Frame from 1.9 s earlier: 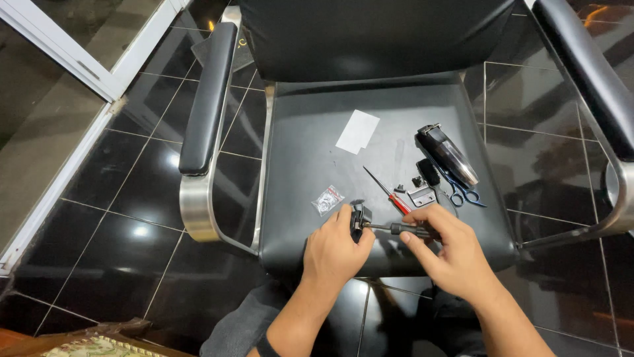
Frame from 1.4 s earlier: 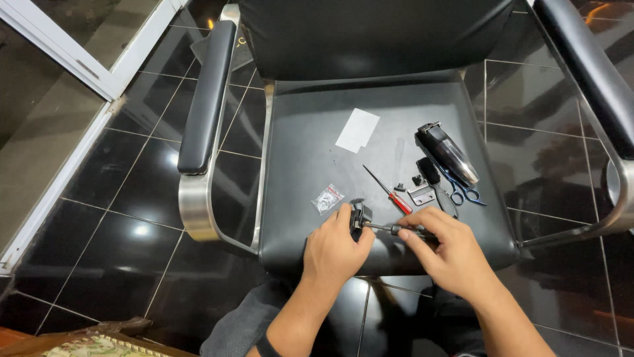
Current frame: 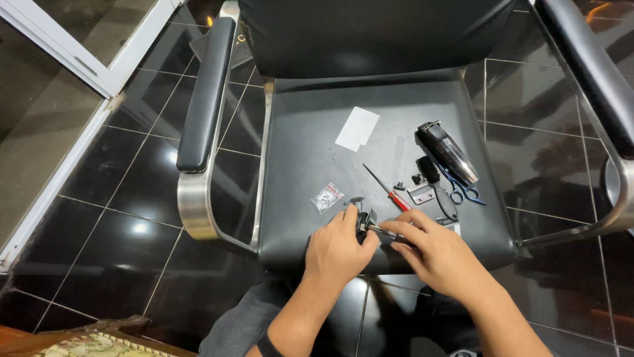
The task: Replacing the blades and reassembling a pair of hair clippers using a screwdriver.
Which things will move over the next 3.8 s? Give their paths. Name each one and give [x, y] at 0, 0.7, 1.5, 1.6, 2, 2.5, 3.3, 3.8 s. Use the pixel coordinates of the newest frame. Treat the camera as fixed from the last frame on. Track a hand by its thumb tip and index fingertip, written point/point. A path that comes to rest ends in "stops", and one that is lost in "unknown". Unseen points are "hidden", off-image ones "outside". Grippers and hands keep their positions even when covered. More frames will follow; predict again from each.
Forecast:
black hair clipper body: [362, 228] [362, 229] [342, 242] [343, 244] [360, 256] [363, 259] [334, 240] [335, 244]
black-handled screwdriver: [395, 236] hidden hidden hidden [404, 211] [428, 242] hidden hidden
large silver blade plate: [371, 218] [373, 217] [355, 203] [355, 202] [380, 213] [390, 216] [380, 218] [381, 208]
left hand: [369, 229]/[354, 221] [374, 231]/[355, 217] [358, 210]/[358, 211] [358, 209]/[360, 214] [377, 221]/[381, 222] [390, 229]/[387, 231] [347, 205]/[345, 204] [350, 209]/[348, 204]
right hand: [396, 247]/[382, 222] [398, 250]/[374, 225] [403, 235]/[386, 206] [406, 232]/[396, 198] [394, 222]/[392, 208] [409, 214]/[412, 221] [384, 230]/[392, 227] [386, 229]/[391, 225]

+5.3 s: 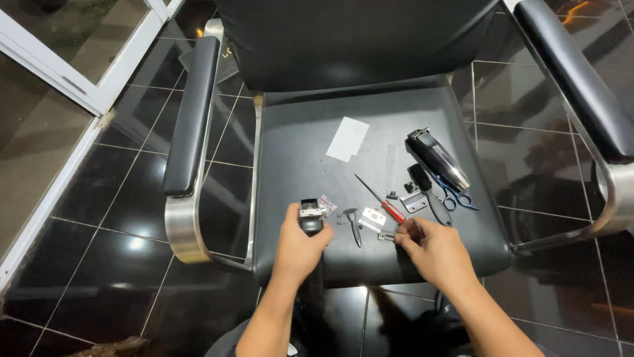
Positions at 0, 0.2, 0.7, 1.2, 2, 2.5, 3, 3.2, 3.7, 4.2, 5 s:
black hair clipper body: [311, 228] [300, 224] [294, 217] [298, 218] [301, 220] [301, 234] stops
left hand: [329, 227]/[316, 214] [314, 223]/[290, 209] [313, 212]/[289, 202] [316, 212]/[289, 192] [319, 217]/[285, 194] [377, 253]/[373, 237] [376, 242]/[372, 243] [375, 242]/[372, 244] [376, 242]/[372, 241] [375, 240]/[372, 234] [372, 241]/[370, 235]
right hand: [399, 236]/[402, 231] [398, 235]/[405, 227] [392, 243]/[399, 236] [396, 246]/[399, 240] [396, 243]/[395, 234] [395, 244]/[394, 237] [388, 242]/[388, 237] [386, 243]/[387, 238] [383, 242]/[386, 238] [385, 244]/[388, 234] [390, 240]/[390, 233]

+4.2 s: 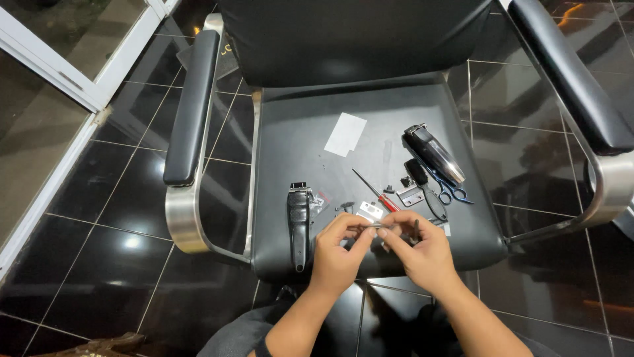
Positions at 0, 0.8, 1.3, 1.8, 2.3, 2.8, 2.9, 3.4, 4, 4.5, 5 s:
small silver cutter blade: [375, 226] [376, 226] [375, 225] [375, 228] [390, 224] [392, 223] [399, 219] [399, 214] [386, 216] [386, 216] [381, 218]
small black plastic blade guide: hidden hidden hidden hidden [356, 199] [348, 181] stops
left hand: [371, 230]/[368, 224] [369, 231]/[367, 225] [366, 231]/[373, 221] [362, 221]/[366, 216] [352, 213]/[352, 200] [347, 212]/[346, 196] [347, 213]/[350, 197] [360, 229]/[355, 209] [368, 236]/[367, 219] [369, 232]/[365, 211] [363, 224]/[362, 218]
right hand: [381, 235]/[384, 225] [387, 231]/[387, 224] [389, 228]/[389, 222] [385, 228]/[386, 224] [402, 226]/[402, 219] [406, 225]/[408, 221] [414, 220]/[414, 220] [412, 217]/[415, 214] [394, 220]/[394, 214] [394, 218]/[395, 211] [387, 218]/[386, 214]

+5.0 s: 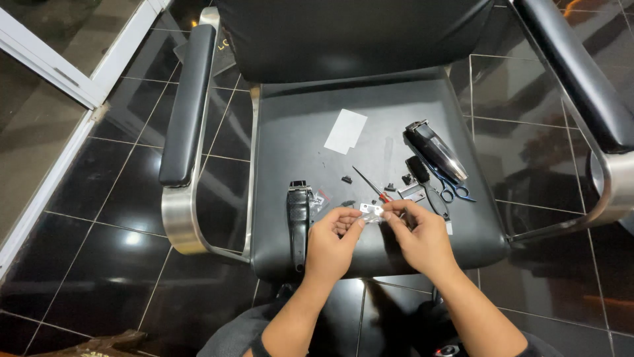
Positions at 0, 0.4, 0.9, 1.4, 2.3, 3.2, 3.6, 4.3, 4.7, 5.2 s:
black-handled screwdriver: hidden hidden hidden [417, 222] [417, 221] [419, 219] [417, 222] [417, 221] [417, 238] [418, 233]
right hand: [387, 216]/[386, 211] [376, 227]/[374, 209] [385, 219]/[385, 216] [386, 224]/[385, 221] [388, 220]/[381, 220] [386, 223]/[385, 219] [385, 224]/[384, 220] [385, 224]/[383, 219] [390, 223]/[387, 231] [391, 222]/[386, 222]

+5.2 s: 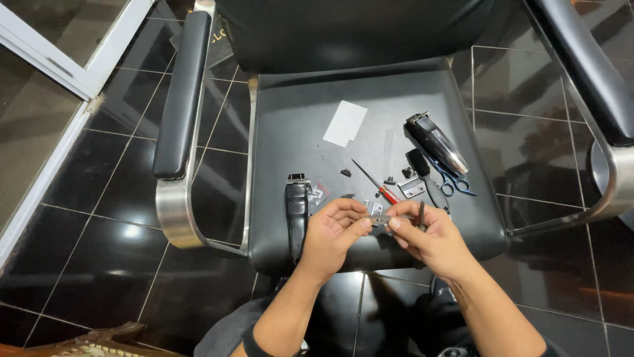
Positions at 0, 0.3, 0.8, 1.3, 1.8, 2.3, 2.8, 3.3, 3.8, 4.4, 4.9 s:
black-handled screwdriver: [420, 230] hidden hidden hidden [371, 215] [376, 205] [375, 196] stops
small silver cutter blade: [380, 221] [377, 222] [389, 255] [376, 228] [334, 200] [335, 202] [354, 219] [358, 220] [359, 222] stops
small dark cutter blade: hidden hidden [438, 214] [438, 214] [438, 214] [438, 214] [437, 215] [436, 216] [436, 212] [412, 210] [403, 221]
left hand: [368, 223]/[365, 210] [370, 223]/[365, 214] [377, 252]/[372, 249] [369, 231]/[364, 222] [329, 204]/[330, 201] [331, 205]/[333, 204] [353, 222]/[349, 222] [359, 222]/[354, 221] [360, 223]/[355, 220] [363, 223]/[357, 217] [363, 221]/[360, 216]
right hand: [392, 220]/[387, 219] [387, 230]/[388, 220] [404, 251]/[411, 250] [386, 235]/[392, 228] [379, 232]/[374, 194] [378, 220]/[375, 198] [406, 210]/[404, 196] [435, 226]/[432, 210] [433, 217]/[439, 209] [421, 212]/[421, 206] [417, 217]/[414, 216]

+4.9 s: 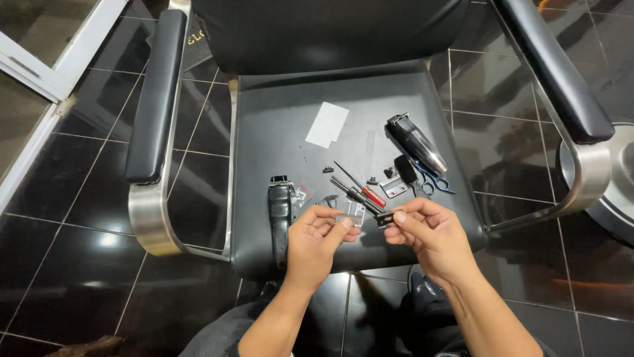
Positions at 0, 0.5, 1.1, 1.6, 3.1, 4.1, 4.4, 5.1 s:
small silver cutter blade: [348, 220] [348, 225] [348, 223] [359, 225] [361, 227] [363, 226] [363, 227] [367, 219]
small dark cutter blade: [386, 218] [387, 229] [377, 226] [372, 225] [364, 226] [365, 225] [366, 227] [369, 219]
left hand: [347, 220]/[344, 215] [342, 219]/[351, 212] [341, 217]/[353, 211] [352, 221]/[360, 217] [354, 221]/[360, 218] [357, 221]/[360, 214] [355, 220]/[354, 213] [362, 226]/[365, 217]
right hand: [401, 214]/[398, 213] [401, 218]/[396, 215] [392, 224]/[381, 216] [386, 223]/[377, 219] [371, 220]/[363, 224] [371, 223]/[366, 219] [369, 222]/[363, 216] [377, 217]/[370, 216]

